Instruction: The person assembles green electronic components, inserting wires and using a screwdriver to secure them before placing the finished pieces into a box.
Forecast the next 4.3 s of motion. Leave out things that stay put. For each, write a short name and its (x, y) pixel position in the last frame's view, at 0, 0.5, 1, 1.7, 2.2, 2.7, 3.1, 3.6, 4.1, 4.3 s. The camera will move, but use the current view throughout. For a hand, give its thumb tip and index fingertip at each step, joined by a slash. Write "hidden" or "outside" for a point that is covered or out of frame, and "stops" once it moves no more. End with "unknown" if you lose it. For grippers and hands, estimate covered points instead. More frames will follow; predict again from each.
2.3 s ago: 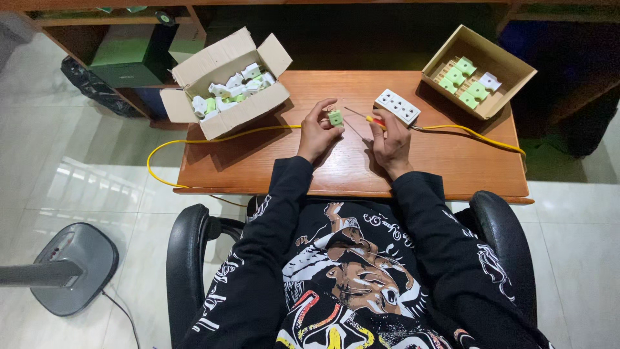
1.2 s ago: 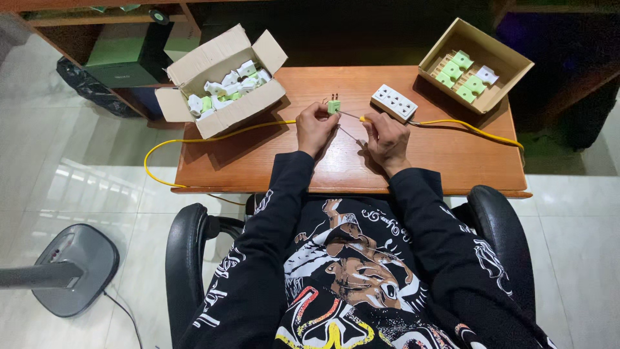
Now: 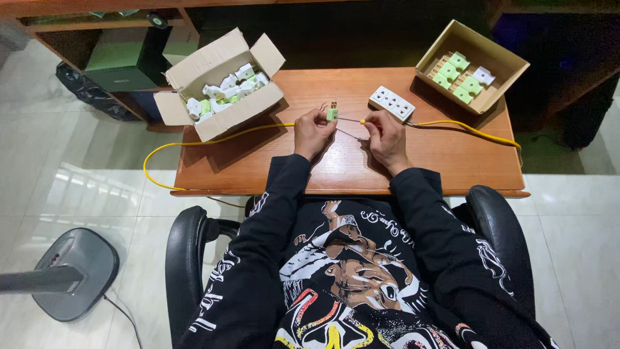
right hand: (364, 120)/(366, 119) (367, 122)/(363, 125) (361, 125)/(361, 122) (367, 126)/(375, 101) (363, 125)/(370, 105) (370, 119)/(368, 108) (367, 127)/(364, 109) (368, 119)/(362, 121) (362, 126)/(363, 110) (367, 120)/(364, 114)

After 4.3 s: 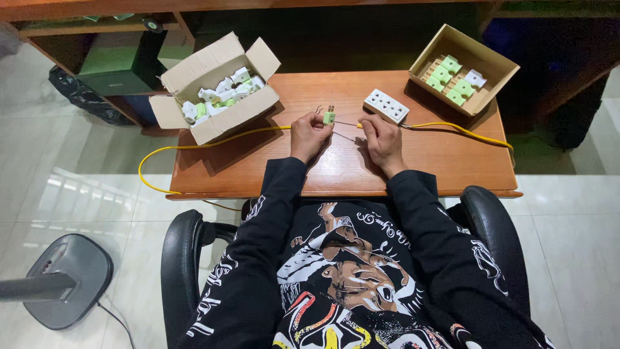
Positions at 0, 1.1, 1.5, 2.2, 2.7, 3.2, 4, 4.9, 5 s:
yellow and red screwdriver: (359, 125) (357, 123) (353, 120) (353, 121) (344, 119) stops
green plug body: (328, 117) (326, 113) (327, 112) (327, 111) (330, 121) (335, 142) (334, 136) (327, 126) (327, 127)
left hand: (333, 126)/(327, 120) (329, 121)/(324, 116) (332, 121)/(322, 112) (324, 115)/(322, 108) (323, 116)/(330, 112) (330, 136)/(333, 135) (332, 144)/(330, 128) (329, 134)/(325, 120) (329, 135)/(326, 120)
right hand: (362, 122)/(359, 116) (356, 126)/(356, 121) (350, 131)/(350, 127) (343, 142)/(343, 141) (344, 143)/(345, 141) (338, 148)/(337, 133) (339, 141)/(341, 128) (339, 140)/(344, 128) (343, 132)/(341, 121)

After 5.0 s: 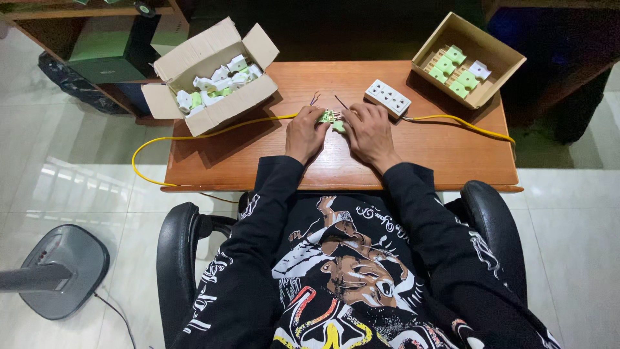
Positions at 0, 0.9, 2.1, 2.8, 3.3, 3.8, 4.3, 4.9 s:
yellow and red screwdriver: (347, 109) (347, 109) (347, 109) (350, 112) (352, 122) (345, 121) (344, 121) (350, 121)
left hand: (329, 126)/(325, 110) (332, 129)/(331, 116) (334, 126)/(335, 117) (330, 121)/(334, 114) (321, 114)/(325, 105) (314, 111)/(319, 105) stops
right hand: (344, 123)/(342, 112) (340, 120)/(342, 120) (334, 121)/(338, 120) (353, 117)/(349, 114) (350, 110)/(348, 111) (340, 114)/(345, 119) stops

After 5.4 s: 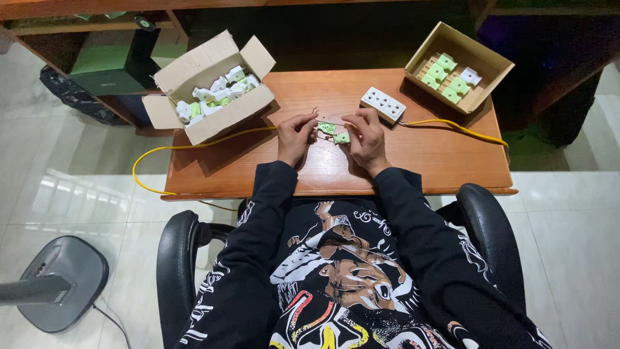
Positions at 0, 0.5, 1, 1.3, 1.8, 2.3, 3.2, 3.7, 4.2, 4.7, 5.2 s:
right hand: (347, 121)/(343, 118) (356, 116)/(349, 113) (352, 117)/(352, 108) (347, 121)/(353, 109) (356, 121)/(356, 107) (361, 114)/(354, 109) (354, 118)/(355, 104) (357, 114)/(355, 106) (352, 126)/(350, 106) (360, 113)/(352, 111) (363, 116)/(354, 113)

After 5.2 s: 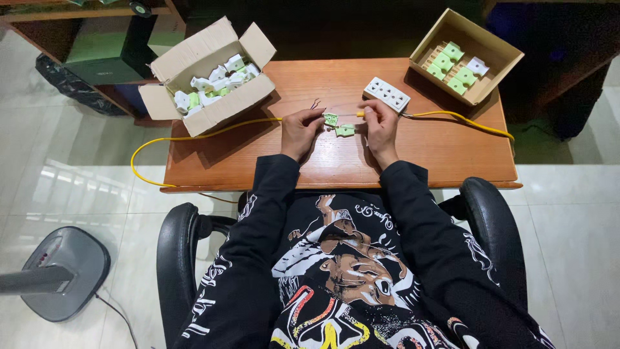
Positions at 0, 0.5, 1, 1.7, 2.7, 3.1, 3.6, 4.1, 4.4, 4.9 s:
left hand: (324, 119)/(323, 108) (326, 125)/(331, 114) (332, 131)/(333, 123) (322, 114)/(323, 109) (323, 116)/(323, 102) (323, 114)/(323, 105) stops

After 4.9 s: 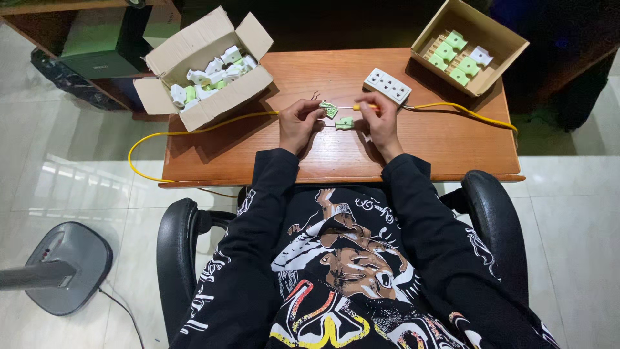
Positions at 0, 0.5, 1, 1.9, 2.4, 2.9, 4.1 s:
right hand: (361, 102)/(356, 98) (366, 97)/(357, 100) (361, 107)/(357, 99) (361, 104)/(359, 91) (357, 105)/(357, 96) (349, 109)/(348, 105) (346, 112)/(349, 114)

